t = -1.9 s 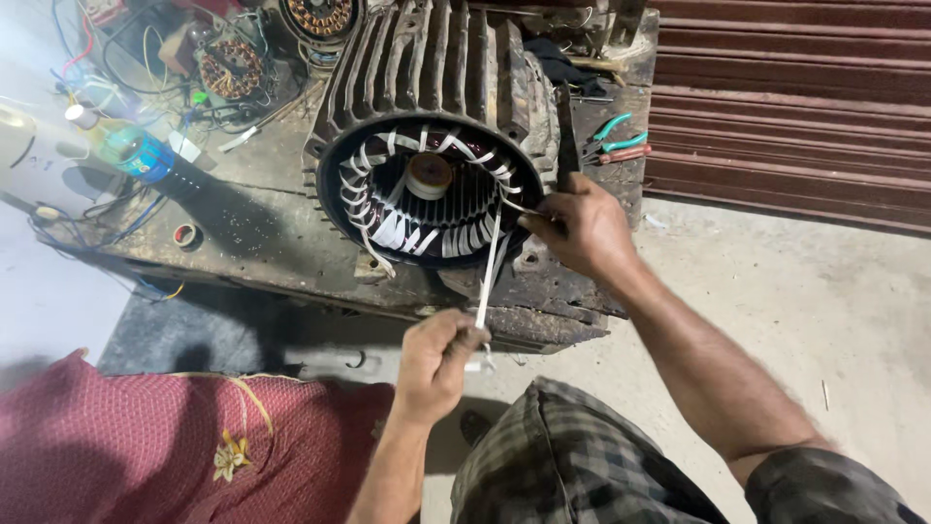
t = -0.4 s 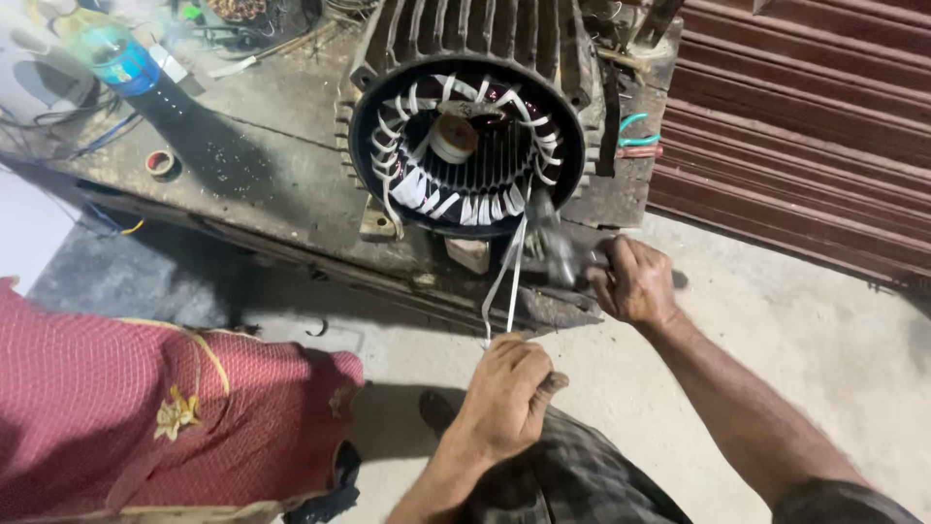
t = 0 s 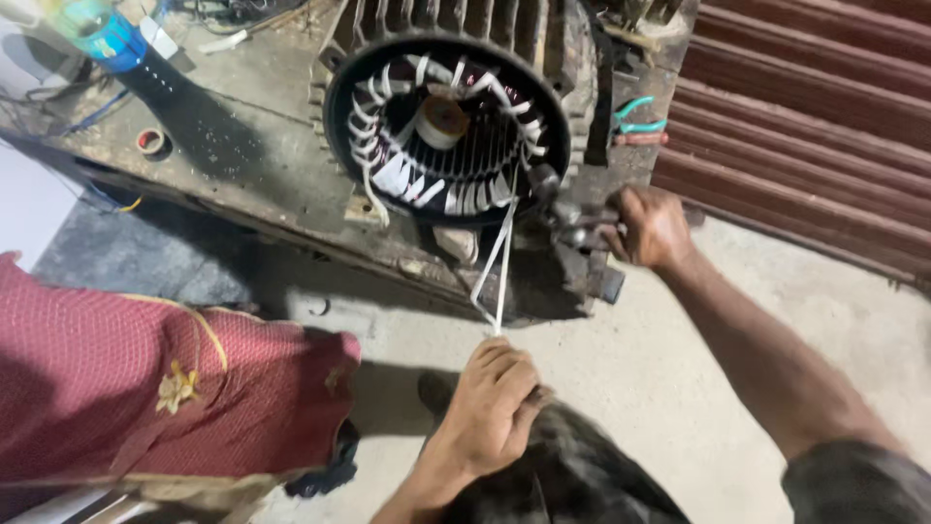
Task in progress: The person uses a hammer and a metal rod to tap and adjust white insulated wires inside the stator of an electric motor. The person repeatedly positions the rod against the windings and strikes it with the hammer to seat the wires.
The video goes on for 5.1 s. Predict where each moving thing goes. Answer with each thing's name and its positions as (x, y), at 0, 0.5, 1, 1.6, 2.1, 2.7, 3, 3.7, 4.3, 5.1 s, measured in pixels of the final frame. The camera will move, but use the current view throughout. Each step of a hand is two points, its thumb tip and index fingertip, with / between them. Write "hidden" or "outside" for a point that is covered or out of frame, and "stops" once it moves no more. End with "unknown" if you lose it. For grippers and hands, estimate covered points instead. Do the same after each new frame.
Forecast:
ball-peen hammer: (611, 229) (589, 287) (635, 259) (571, 256) (643, 263) (668, 288) (635, 253) (624, 244) stops
white binding tape: (505, 277) (505, 235) (460, 262) (473, 254) (467, 249) (521, 268) (560, 268) (577, 231) (574, 236) (447, 247)
left hand: (551, 389)/(529, 396) (538, 396)/(507, 395) (467, 370)/(451, 363) (473, 348)/(460, 341) (456, 351)/(453, 346) (533, 385)/(517, 385) (627, 412)/(603, 403) (497, 192)/(461, 161) (509, 214)/(492, 187) (377, 303)/(394, 285)
right hand: (605, 234)/(621, 217) (579, 287)/(563, 256) (591, 252)/(568, 212) (535, 234)/(517, 191) (595, 251)/(594, 213) (643, 273)/(656, 246) (592, 238)/(600, 234) (638, 279)/(623, 295) (625, 294)/(612, 312) (585, 315)/(573, 322)

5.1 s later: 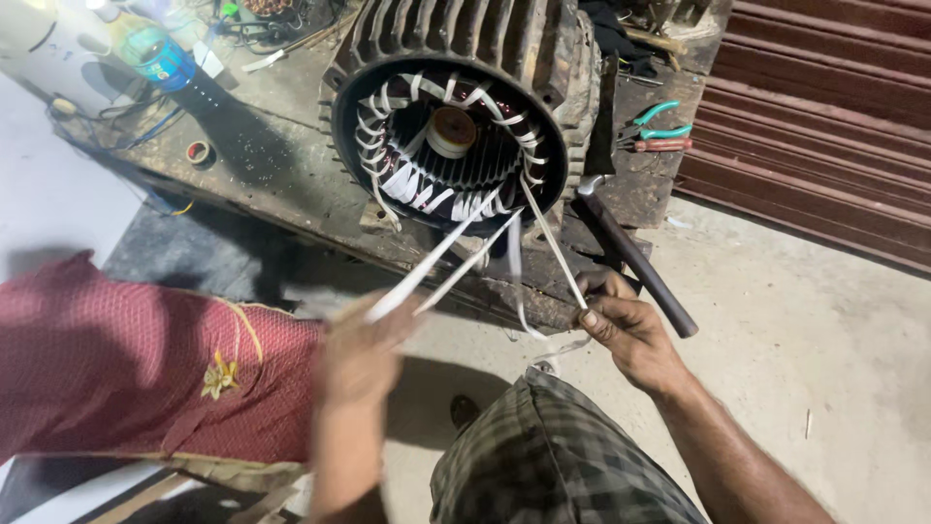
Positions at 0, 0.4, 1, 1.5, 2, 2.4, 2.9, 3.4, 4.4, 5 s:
ball-peen hammer: (634, 258) (634, 258) (634, 258) (634, 258) (634, 258) (634, 258) (630, 225) (647, 280) (636, 226) (620, 246)
white binding tape: (451, 255) (334, 322) (552, 250) (470, 281) (460, 328) (495, 258) (470, 244) (495, 246) (487, 262) (484, 267)
left hand: (385, 306)/(401, 289) (193, 390)/(193, 392) (486, 194)/(479, 191) (442, 349)/(432, 364) (431, 476)/(418, 467) (486, 296)/(493, 306) (458, 266)/(477, 285) (537, 319)/(527, 323) (487, 319)/(499, 341) (520, 337)/(516, 336)
right hand: (583, 322)/(572, 328) (553, 313)/(554, 307) (566, 322)/(565, 310) (528, 237)/(544, 228) (547, 203)/(563, 213) (500, 316)/(498, 314) (625, 243)/(647, 218) (630, 287)/(646, 271) (615, 245)/(631, 219) (603, 251)/(626, 241)

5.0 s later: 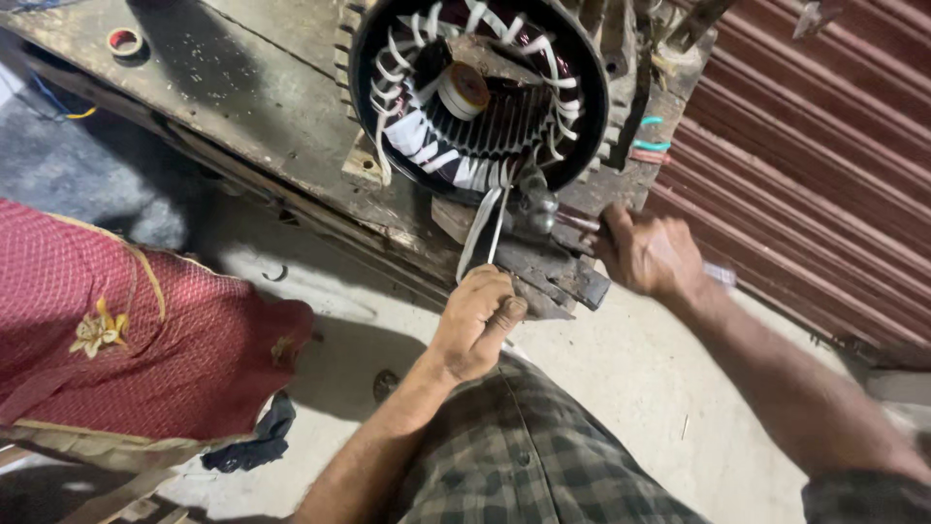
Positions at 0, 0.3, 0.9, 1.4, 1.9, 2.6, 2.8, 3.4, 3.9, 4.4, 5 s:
ball-peen hammer: (611, 237) (602, 223) (601, 125) (642, 155) (640, 205) (654, 219) (666, 191) (608, 117) (620, 146) (651, 262) (609, 243)
white binding tape: (499, 230) (485, 221) (464, 186) (476, 176) (488, 185) (509, 225) (543, 210) (543, 201) (537, 198) (523, 220) (529, 227)
left hand: (528, 307)/(517, 307) (516, 302)/(509, 295) (516, 264)/(494, 269) (514, 258)/(494, 267) (521, 268)/(505, 270) (558, 286)/(541, 307) (650, 260)/(629, 288) (627, 290)/(603, 295) (598, 296)/(576, 298) (585, 310)/(570, 312) (602, 309)/(578, 310)
right hand: (596, 238)/(616, 234) (580, 217)/(589, 193) (570, 124)/(550, 74) (581, 146)/(564, 99) (590, 200)/(591, 162) (636, 222)/(634, 188) (670, 197)/(665, 158) (556, 132)/(537, 79) (605, 157)/(605, 133) (629, 258)/(629, 235) (540, 218)/(544, 210)

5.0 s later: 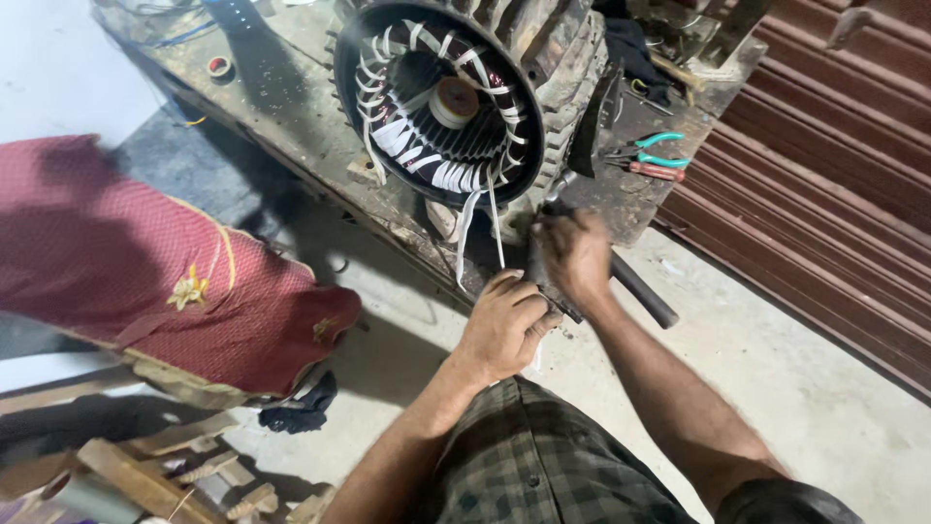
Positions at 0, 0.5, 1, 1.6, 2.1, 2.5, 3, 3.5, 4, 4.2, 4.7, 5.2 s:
white binding tape: (496, 230) (523, 209) (516, 221) (511, 213) (497, 209) (398, 218) (345, 246) (509, 218) (475, 194) (451, 217) (442, 201) (459, 182)
red-handled screwdriver: (644, 169) (644, 169) (644, 169) (644, 169) (644, 169) (644, 169) (644, 169) (644, 169) (644, 169) (644, 169) (644, 169) (665, 175)
left hand: (561, 320)/(540, 319) (478, 186)/(473, 174) (489, 176)/(480, 172) (493, 188)/(493, 182) (492, 179)/(486, 149) (256, 273)/(268, 239) (176, 306)/(160, 308) (493, 167)/(481, 162) (455, 201)/(459, 213) (393, 246)/(388, 253) (374, 251)/(379, 241) (411, 250)/(423, 243)
right hand: (538, 229)/(544, 222) (540, 241)/(535, 246) (527, 267)/(523, 274) (515, 259)/(511, 264) (498, 247)/(492, 252) (506, 247)/(499, 250) (512, 260)/(511, 265) (501, 264)/(506, 267) (479, 240)/(494, 233) (486, 209)/(510, 202) (625, 234)/(633, 229) (654, 189)/(666, 172)

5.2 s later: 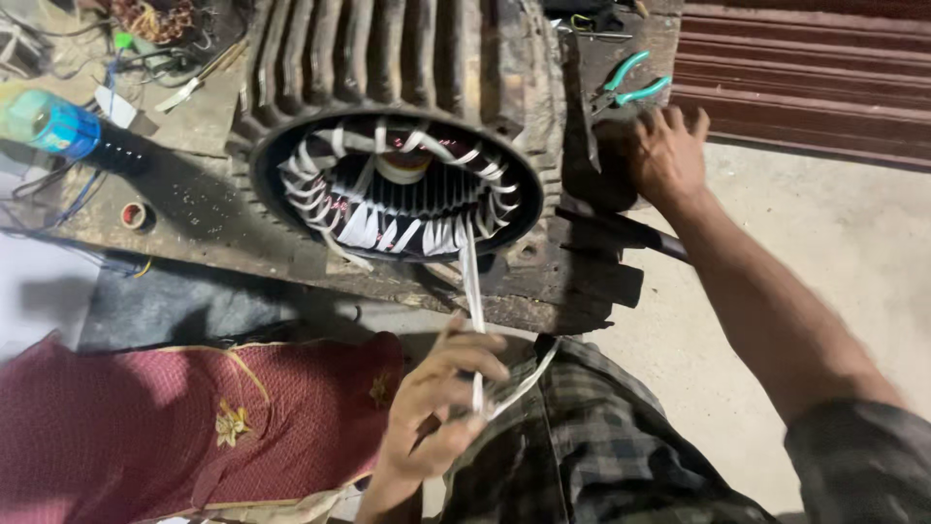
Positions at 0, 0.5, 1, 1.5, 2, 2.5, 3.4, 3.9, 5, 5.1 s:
ball-peen hammer: (640, 237) (640, 237) (640, 237) (640, 237) (640, 237) (640, 237) (625, 232) (637, 291) (551, 253) (486, 275)
white binding tape: (476, 313) (454, 303) (437, 312) (434, 316) (435, 308) (457, 322) (445, 318) (453, 305) (465, 301) (467, 294)
red-handled screwdriver: (640, 128) (558, 362) (513, 317) (504, 312) (508, 300) (503, 294) (601, 145) stops
left hand: (475, 417)/(482, 403) (468, 409)/(469, 395) (449, 403)/(444, 395) (462, 418)/(463, 409) (444, 408)/(443, 397) (464, 412)/(470, 401) (517, 388)/(506, 379) (526, 382)/(518, 378) (555, 392)/(544, 391) (549, 391)/(546, 384)
right hand: (634, 144)/(638, 121) (583, 379)/(584, 372) (538, 323)/(545, 310) (526, 315)/(530, 303) (543, 319)/(544, 304) (524, 306)/(533, 299) (589, 227)/(595, 201) (629, 299)/(640, 284) (542, 239)/(546, 216) (501, 263)/(487, 228)

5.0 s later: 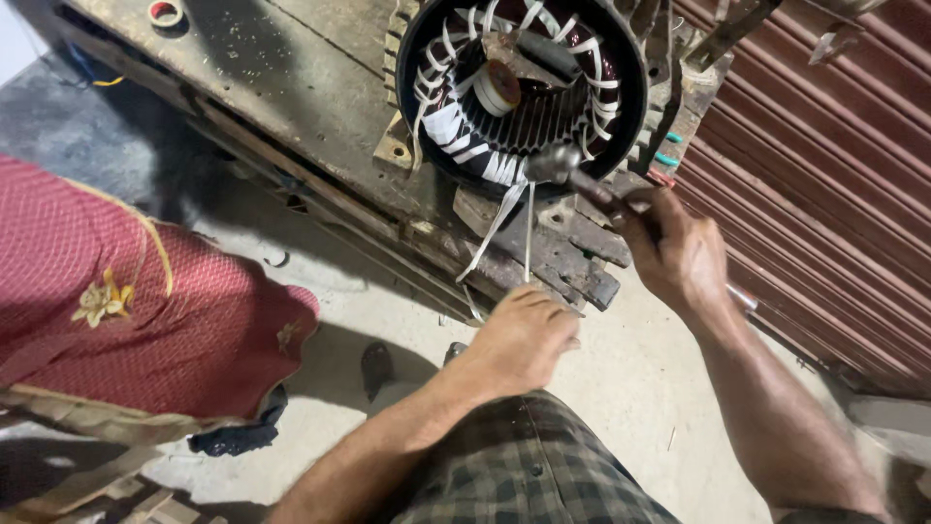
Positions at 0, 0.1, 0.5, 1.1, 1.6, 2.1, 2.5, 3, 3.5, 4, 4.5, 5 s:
ball-peen hammer: (640, 226) (628, 198) (599, 157) (619, 196) (654, 300) (637, 249) stops
white binding tape: (529, 237) (530, 234) (528, 216) (518, 199) (513, 219) (560, 248) (562, 231) (554, 229) (553, 240) (513, 225) (381, 247) (524, 228)
left hand: (578, 347)/(563, 345) (568, 346)/(565, 340) (544, 329)/(538, 322) (510, 305)/(513, 301) (527, 326)/(523, 319) (606, 363)/(595, 354) (605, 325)/(582, 325) (524, 181)/(513, 172) (537, 202)/(508, 185) (473, 305)/(470, 295) (189, 357)/(206, 356) (498, 200)/(482, 198)
right hand: (629, 215)/(633, 202) (629, 202)/(633, 169) (595, 156)/(588, 103) (615, 200)/(621, 163) (640, 288)/(656, 274) (571, 259)/(571, 258) (562, 271)/(557, 278) (563, 275)/(557, 285) (558, 279)/(551, 285) (523, 310)/(514, 312) (499, 313)/(495, 316) (492, 323)/(494, 314)

